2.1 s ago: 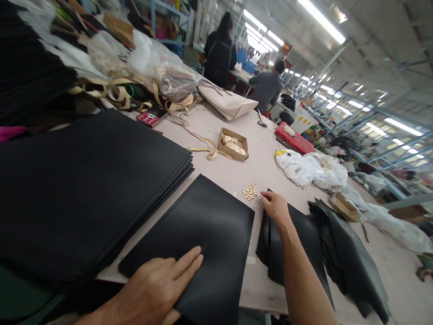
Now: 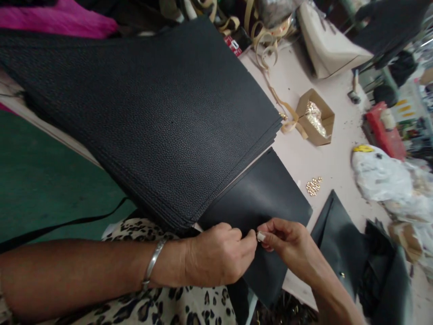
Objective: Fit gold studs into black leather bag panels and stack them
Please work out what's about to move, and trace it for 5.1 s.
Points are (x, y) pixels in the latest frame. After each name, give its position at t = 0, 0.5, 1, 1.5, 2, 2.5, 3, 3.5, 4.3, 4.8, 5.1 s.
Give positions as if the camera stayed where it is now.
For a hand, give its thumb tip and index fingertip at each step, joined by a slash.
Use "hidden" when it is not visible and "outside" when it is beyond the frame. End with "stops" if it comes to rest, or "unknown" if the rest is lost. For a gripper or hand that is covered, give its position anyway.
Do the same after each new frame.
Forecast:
black leather panel: (259, 223) (261, 221) (261, 223) (261, 222) (257, 222) (285, 243) (323, 255) (348, 274) (343, 255) (342, 254) (358, 264)
small stack of studded black panels: (338, 257) (338, 257) (338, 257) (338, 257) (338, 257) (338, 257) (338, 257) (334, 256) (327, 253) (326, 253) (339, 258)
gold stud: (257, 235) (257, 234) (258, 236) (258, 234) (258, 230) (282, 250) (320, 265) (348, 287) (341, 264) (340, 264) (357, 273)
left hand: (248, 257)/(255, 245) (247, 257)/(253, 246) (247, 257)/(254, 245) (247, 257)/(255, 246) (245, 254)/(257, 247) (244, 277)/(264, 269) (310, 271)/(303, 244) (336, 255)/(327, 233) (349, 247)/(331, 232) (349, 255)/(334, 245) (349, 255)/(343, 248)
right hand: (259, 233)/(259, 240) (260, 231)/(263, 235) (262, 236)/(260, 241) (260, 232)/(263, 236) (267, 230)/(267, 226) (335, 275)/(333, 247) (364, 289)/(368, 279) (333, 312)/(361, 292) (361, 280)/(358, 276) (359, 282)/(354, 273) (384, 322)/(366, 306)

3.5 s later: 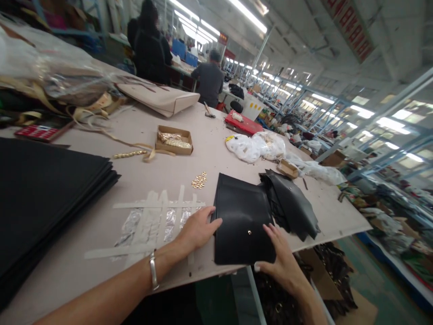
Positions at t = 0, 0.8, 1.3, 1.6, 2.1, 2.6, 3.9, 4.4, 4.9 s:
black leather panel: (245, 223) (244, 212) (245, 212) (245, 211) (246, 211) (246, 211) (287, 178) hidden hidden
small stack of studded black panels: (246, 216) (242, 219) (243, 220) (243, 216) (244, 216) (244, 216) (286, 182) hidden hidden
gold stud: (249, 232) (246, 219) (247, 220) (247, 217) (248, 218) (248, 218) (291, 184) hidden hidden
left hand: (220, 220)/(217, 209) (222, 208)/(219, 205) (234, 211)/(228, 212) (236, 210)/(236, 209) (234, 204)/(232, 208) (232, 206)/(228, 211) (229, 213)/(227, 222) (160, 209)/(177, 207) (117, 253)/(136, 216)
right hand: (260, 259)/(264, 226) (269, 217)/(273, 215) (267, 219)/(269, 216) (280, 232)/(280, 231) (269, 240)/(263, 241) (272, 251)/(269, 250) (300, 192)/(304, 191) unknown

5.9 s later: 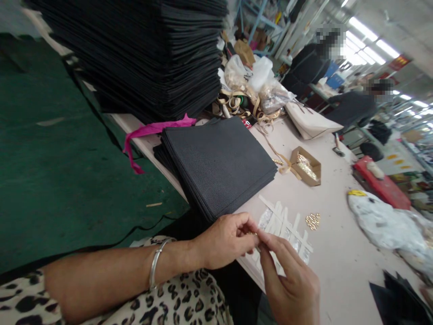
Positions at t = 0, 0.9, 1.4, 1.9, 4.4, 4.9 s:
black leather panel: (220, 162) (220, 162) (220, 162) (220, 162) (210, 194) (264, 224)
handful of gold stud posts: (255, 235) (248, 242) (221, 251) (189, 235) hidden hidden
left hand: (261, 241)/(260, 238) (251, 260)/(259, 241) (231, 289)/(232, 246) (195, 262)/(204, 222) (190, 186)/(198, 190) unknown
right hand: (265, 248)/(257, 235) (259, 261)/(250, 248) unknown

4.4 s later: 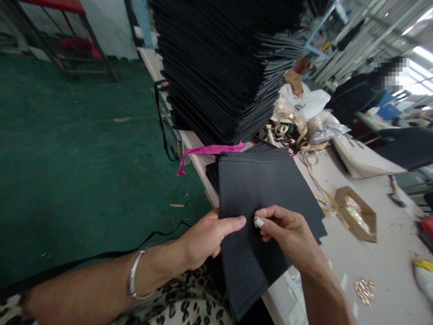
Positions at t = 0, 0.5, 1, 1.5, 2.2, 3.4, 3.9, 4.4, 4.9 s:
black leather panel: (257, 226) (342, 298) (338, 317) (327, 311) (325, 308) (324, 304) (329, 307) outside outside
gold stud: hidden hidden hidden hidden (375, 300) (324, 320) (327, 318) outside outside
right hand: (257, 219)/(257, 218) (337, 271)/(340, 275) outside (383, 309)/(370, 297) (379, 305)/(372, 302) (324, 323)/outside (328, 324)/(327, 319) outside unknown

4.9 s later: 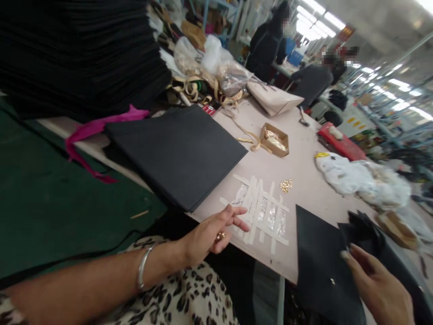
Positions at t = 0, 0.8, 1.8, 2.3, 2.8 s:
black leather panel: (277, 238) (320, 264) stops
gold stud: (279, 245) (331, 281) stops
handful of gold stud posts: (221, 237) hidden (222, 217) (192, 222) hidden
left hand: (228, 207)/(245, 213) (205, 203)/(228, 199) (223, 216)/(229, 211) (191, 214)/(201, 216) (133, 189)/(147, 191)

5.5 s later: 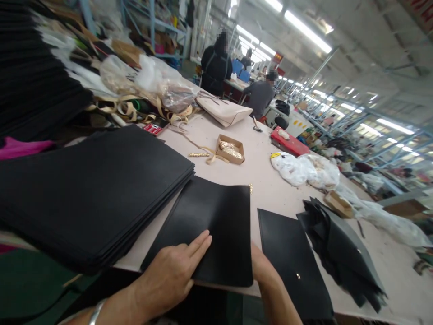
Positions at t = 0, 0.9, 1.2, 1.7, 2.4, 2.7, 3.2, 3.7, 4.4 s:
gold stud: hidden (248, 196) (245, 207) (206, 245) (208, 244) (209, 243) (208, 244) (208, 243) (205, 238)
left hand: (177, 278)/(211, 240) (194, 289)/(210, 247) (199, 290)/(209, 248) (201, 285)/(207, 254) (200, 274)/(206, 257) (198, 274)/(207, 255) (198, 274)/(204, 259) (197, 271)/(206, 256) (193, 268)/(206, 256)
right hand: (226, 234)/(224, 230) (250, 198)/(247, 199) (243, 207)/(242, 209) (209, 242)/(208, 245) (209, 240)/(212, 247) (211, 239)/(214, 242) (209, 242)/(211, 248) (211, 241)/(214, 243) (215, 259)/(216, 251)

